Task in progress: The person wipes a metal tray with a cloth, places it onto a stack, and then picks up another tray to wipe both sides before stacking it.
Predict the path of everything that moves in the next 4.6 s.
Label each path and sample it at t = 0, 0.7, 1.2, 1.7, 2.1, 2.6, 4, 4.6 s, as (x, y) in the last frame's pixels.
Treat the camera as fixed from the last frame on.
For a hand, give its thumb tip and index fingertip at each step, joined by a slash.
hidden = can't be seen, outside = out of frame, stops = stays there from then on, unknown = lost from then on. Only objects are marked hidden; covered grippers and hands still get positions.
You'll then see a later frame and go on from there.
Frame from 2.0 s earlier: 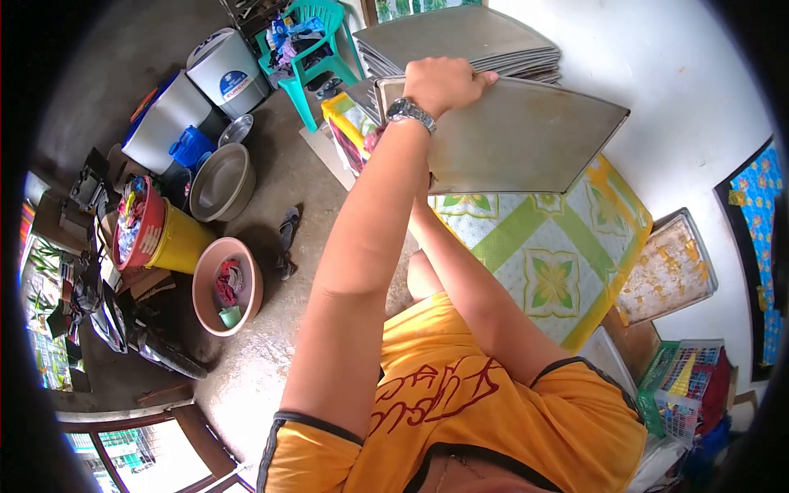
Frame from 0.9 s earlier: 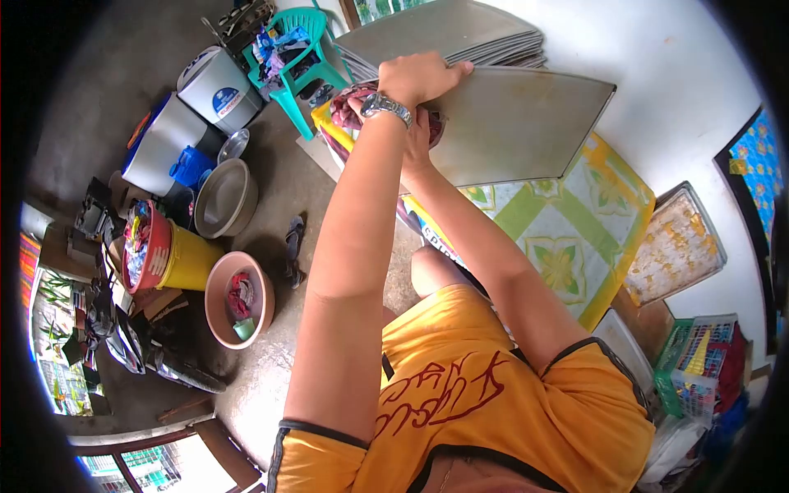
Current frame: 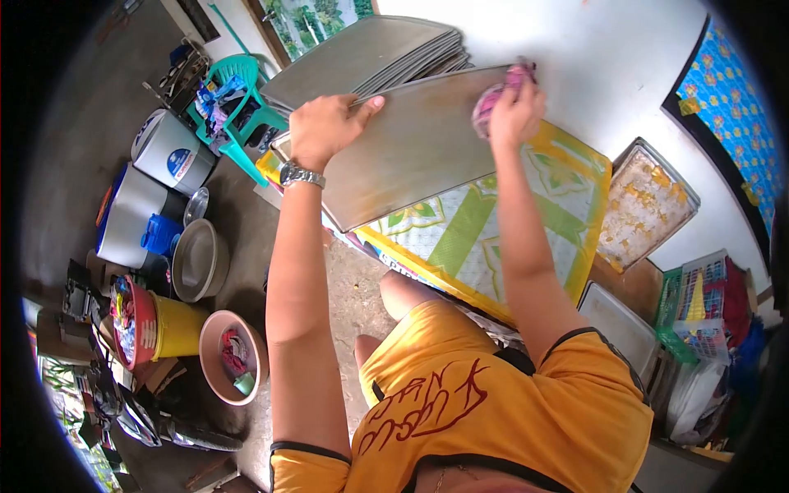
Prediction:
rectangular metal tray: (409, 145) (407, 145) (406, 142) (401, 141) (399, 133) (395, 138) (387, 146) (394, 142)
pink patterned cloth: (499, 99) (473, 171) (357, 236) (463, 171) (339, 212) (373, 152) (356, 286) (268, 162)
left hand: (383, 102)/(350, 116) (378, 103)/(346, 113) (377, 99)/(345, 110) (377, 98)/(343, 106) (368, 102)/(334, 103) (365, 106)/(332, 111) (365, 109)/(329, 113) (358, 90)/(339, 99)
right hand: (507, 91)/(518, 77) (490, 159)/(495, 156) (366, 218)/(358, 220) (464, 159)/(467, 156) (346, 217)/(337, 208) (371, 170)/(370, 161) (330, 256)/(333, 249) (280, 186)/(264, 157)

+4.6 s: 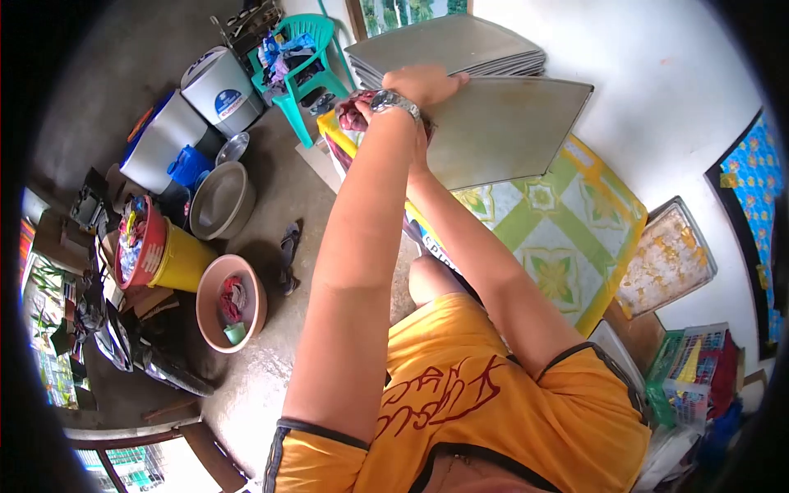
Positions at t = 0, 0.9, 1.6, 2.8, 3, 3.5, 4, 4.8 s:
pink patterned cloth: (361, 111) (539, 154) hidden (541, 114) (567, 105) (469, 183) (425, 163) hidden
left hand: (465, 76)/(438, 78) (473, 91)/(436, 89) (468, 88)/(433, 83) (470, 80)/(434, 89) (470, 82)/(433, 87) (467, 80)/(431, 85) (472, 75)/(436, 79) (458, 73)/(436, 78)
right hand: (364, 138)/(360, 105) (555, 145)/(563, 138) (360, 205)/(355, 210) (539, 117)/(551, 98) (571, 109)/(583, 93) (484, 176)/(480, 170) (430, 154)/(437, 146) (371, 195)/(377, 169)

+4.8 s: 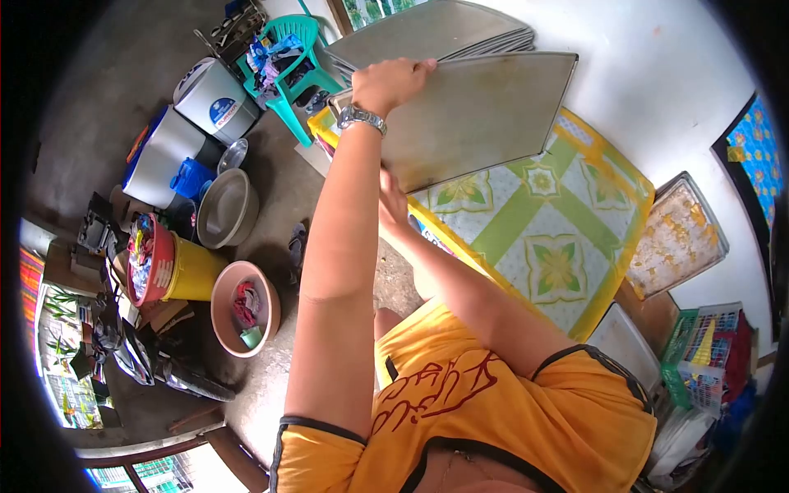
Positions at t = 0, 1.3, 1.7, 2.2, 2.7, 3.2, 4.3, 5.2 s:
rectangular metal tray: (462, 117) (459, 120) (454, 119) (459, 121) (464, 116) (478, 136) (482, 234) (471, 246)
pink patterned cloth: hidden (481, 82) (532, 78) (533, 128) (428, 186) (415, 226) (563, 204) (468, 190)
left hand: (432, 63)/(412, 70) (444, 73)/(413, 79) (447, 79)/(411, 82) (447, 82)/(412, 81) (443, 79)/(410, 76) (452, 113)/(423, 105) (436, 289)/(431, 277) (392, 293)/(382, 277)
right hand: (361, 197)/(365, 170) (485, 96)/(475, 70) (542, 81)/(548, 61) (547, 120)/(563, 113) (448, 174)/(449, 169) (416, 213)/(412, 213) (565, 189)/(574, 173) (466, 198)/(464, 188)

